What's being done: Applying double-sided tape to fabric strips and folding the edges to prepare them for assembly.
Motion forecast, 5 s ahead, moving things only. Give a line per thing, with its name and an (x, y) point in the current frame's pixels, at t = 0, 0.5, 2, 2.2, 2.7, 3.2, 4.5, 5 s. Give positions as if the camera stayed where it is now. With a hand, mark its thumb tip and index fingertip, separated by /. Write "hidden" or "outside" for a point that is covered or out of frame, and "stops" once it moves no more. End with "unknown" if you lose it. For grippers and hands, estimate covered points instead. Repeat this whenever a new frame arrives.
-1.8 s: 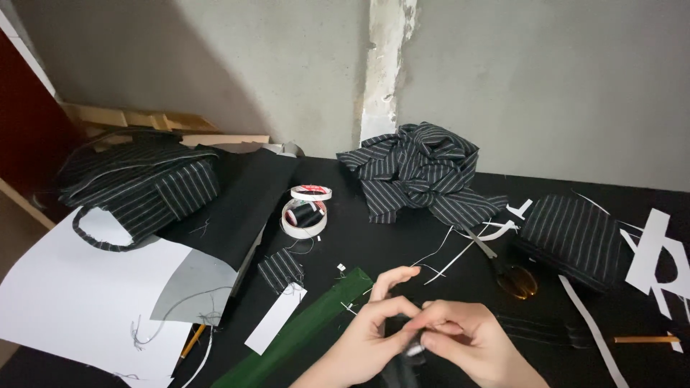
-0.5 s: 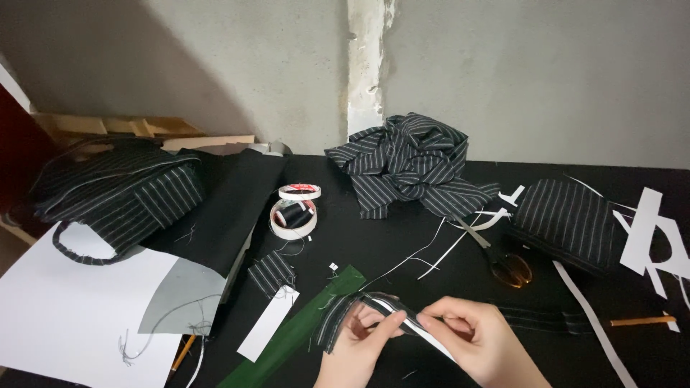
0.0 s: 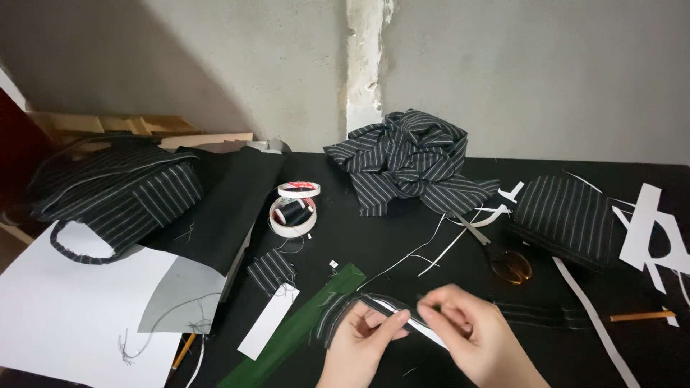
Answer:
black pinstriped fabric strip with white backing: (390, 306) (384, 306) (390, 327) (387, 327) (394, 331) (395, 334) (388, 333) (378, 316)
sewing needle: hidden hidden hidden hidden (394, 305) (410, 313) hidden hidden
left hand: (403, 313)/(375, 332) (398, 309)/(385, 301) (397, 322)/(386, 331) (395, 321)/(382, 329) (405, 330)/(392, 339) (408, 333)/(391, 335) (396, 330)/(374, 339) (382, 317)/(382, 319)
right hand: (428, 310)/(421, 320) (417, 315)/(417, 324) (406, 328)/(403, 327) (406, 335)/(397, 322) (404, 333)/(416, 314) (415, 302)/(403, 309) unknown

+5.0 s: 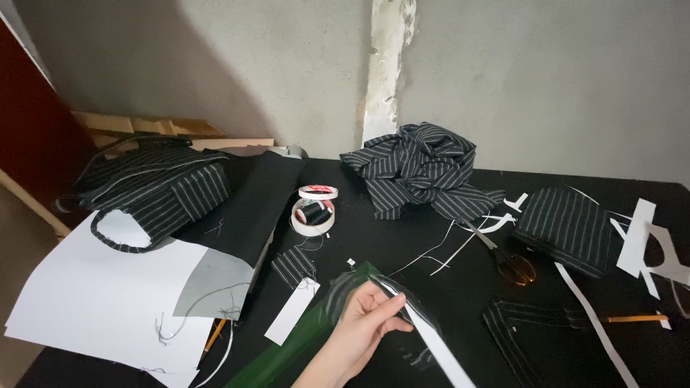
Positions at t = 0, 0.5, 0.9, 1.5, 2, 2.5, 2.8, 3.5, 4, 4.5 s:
black pinstriped fabric strip with white backing: (399, 299) (399, 298) (413, 320) (431, 297) (409, 304) (417, 307) (420, 304) (415, 308) (436, 321) (432, 326)
left hand: (403, 300)/(402, 301) (412, 308)/(420, 300) (418, 316)/(411, 314) (419, 301)/(405, 316) (384, 279)/(377, 263) (385, 279)/(378, 268) (386, 278)/(379, 262) (384, 272)/(383, 267) (438, 332)/(434, 312) (437, 325)/(428, 326)

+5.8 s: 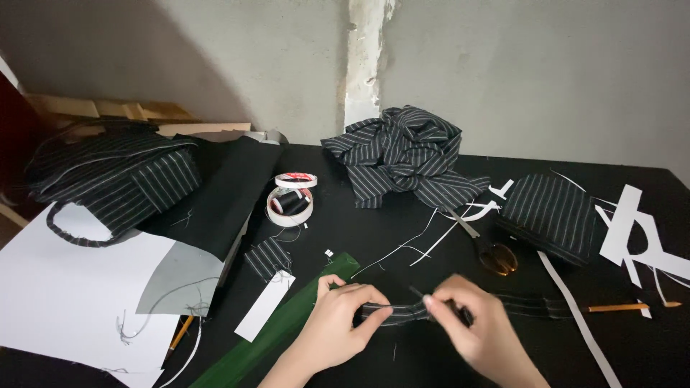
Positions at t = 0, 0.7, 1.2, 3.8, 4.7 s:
black pinstriped fabric strip with white backing: (401, 314) (397, 318) (394, 307) (386, 285) (397, 308)
sewing needle: (416, 292) (405, 308) (395, 299) hidden hidden
left hand: (390, 311)/(387, 314) (390, 313)/(386, 316) (386, 304)/(384, 310) (357, 276)/(360, 279) (417, 343)/(416, 296)
right hand: (428, 302)/(432, 322) (413, 312)/(419, 332) (404, 306)/(405, 318) (675, 294)/(675, 294) (424, 309)/(424, 314)

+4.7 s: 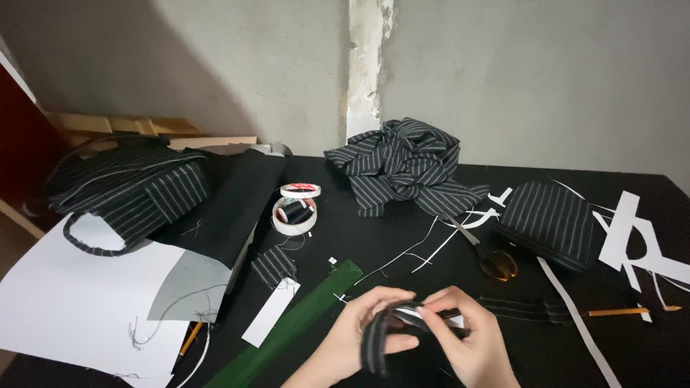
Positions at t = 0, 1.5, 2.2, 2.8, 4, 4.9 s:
black pinstriped fabric strip with white backing: (397, 311) (374, 297) (384, 305) (383, 305) (384, 308) (391, 301)
left hand: (416, 344)/(415, 299) (382, 300)/(385, 296) (398, 311)/(386, 287) (397, 307)/(394, 299) (395, 298)/(402, 297) (401, 309)/(398, 294)
right hand: (424, 313)/(423, 317) (487, 284)/(476, 287) (432, 314)/(428, 314) (462, 299)/(456, 291) (423, 328)/(429, 333) (424, 325)/(424, 326)

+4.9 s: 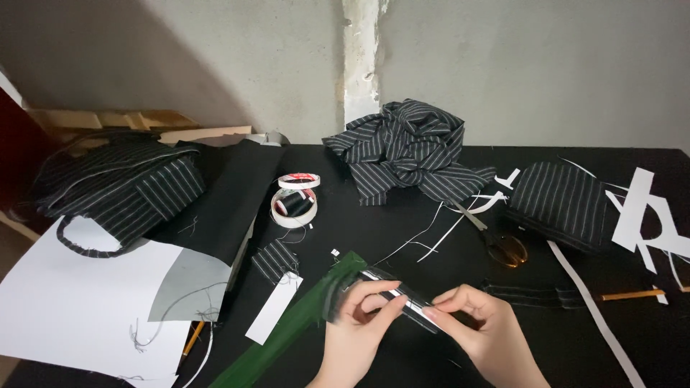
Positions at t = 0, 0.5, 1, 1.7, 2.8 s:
black pinstriped fabric strip with white backing: (392, 293) (390, 291) (394, 300) (406, 327) (387, 317)
sewing needle: hidden (433, 299) hidden hidden (417, 314)
left hand: (403, 301)/(399, 286) (405, 305)/(398, 288) (407, 309)/(403, 296) (414, 351)/(425, 322) (408, 323)/(409, 311)
right hand: (427, 317)/(427, 317) (436, 308)/(431, 305) (424, 318)/(426, 331) (425, 327)/(424, 344) (427, 331)/(424, 325)

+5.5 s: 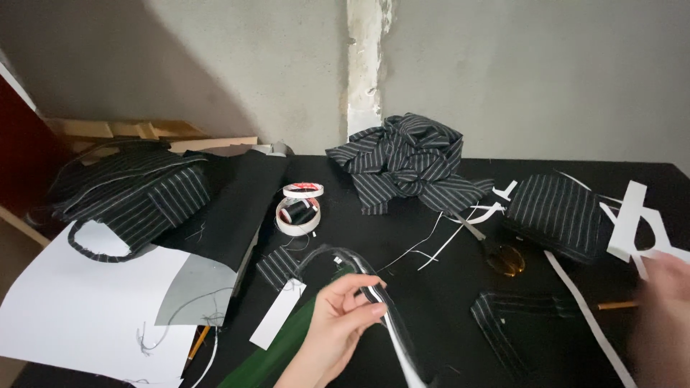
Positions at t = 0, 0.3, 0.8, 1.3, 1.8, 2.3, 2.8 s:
black pinstriped fabric strip with white backing: (372, 282) (414, 314) (406, 325) (402, 329) (402, 339) (410, 341) (410, 333)
left hand: (385, 309)/(381, 281) (419, 332)/(418, 303) (403, 329)/(411, 322) (395, 306)/(392, 319) (401, 320)/(409, 310) (415, 338)/(410, 338) (411, 336)/(417, 322)

